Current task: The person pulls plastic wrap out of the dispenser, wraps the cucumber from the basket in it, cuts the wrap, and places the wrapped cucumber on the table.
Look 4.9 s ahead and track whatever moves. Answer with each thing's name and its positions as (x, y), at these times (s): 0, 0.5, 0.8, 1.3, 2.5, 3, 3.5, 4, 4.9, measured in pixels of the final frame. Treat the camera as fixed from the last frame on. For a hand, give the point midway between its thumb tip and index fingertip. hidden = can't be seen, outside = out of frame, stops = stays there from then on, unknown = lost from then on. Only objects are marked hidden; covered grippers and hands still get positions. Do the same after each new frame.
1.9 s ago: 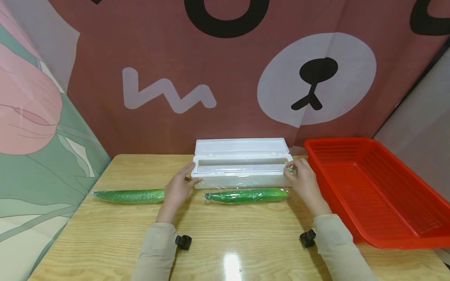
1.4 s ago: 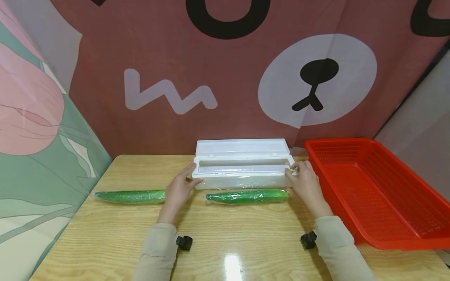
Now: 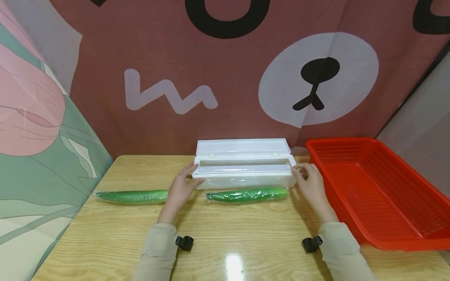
left hand: (202, 171) (203, 171) (203, 171) (205, 177) (205, 202) (205, 201) (206, 191) (214, 193) (214, 196)
right hand: (296, 170) (294, 178) (289, 182) (291, 185) (293, 197) (293, 197) (292, 189) (282, 193) (283, 194)

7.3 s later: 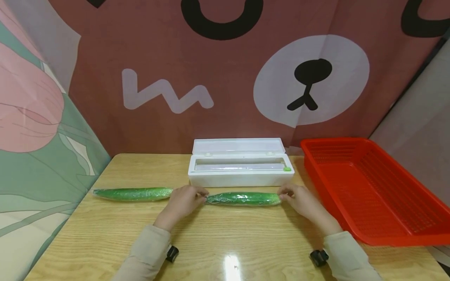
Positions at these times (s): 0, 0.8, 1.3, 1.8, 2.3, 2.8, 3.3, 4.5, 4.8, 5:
cucumber in plastic wrap: (243, 199) (243, 196) (243, 196) (236, 195) (222, 197) (204, 201) (182, 205) (133, 208) (125, 208) (123, 209)
left hand: (209, 198) (210, 199) (209, 198) (200, 197) (184, 195) (164, 199) (141, 207) (92, 204) (84, 204) (82, 205)
right hand: (281, 195) (279, 197) (279, 197) (276, 195) (263, 199) (244, 201) (223, 202) (173, 210) (165, 214) (162, 215)

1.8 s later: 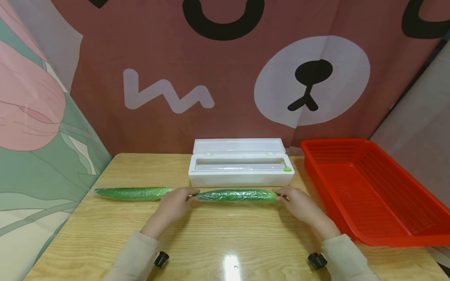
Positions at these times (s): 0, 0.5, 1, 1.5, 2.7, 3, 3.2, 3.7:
cucumber in plastic wrap: (236, 195) (222, 197) (204, 201) (182, 205) (133, 208) (125, 207) (123, 208) hidden
left hand: (201, 196) (184, 194) (164, 198) (141, 206) (92, 203) (85, 203) (83, 204) unknown
right hand: (276, 196) (263, 199) (244, 201) (223, 202) (173, 209) (165, 213) (162, 215) unknown

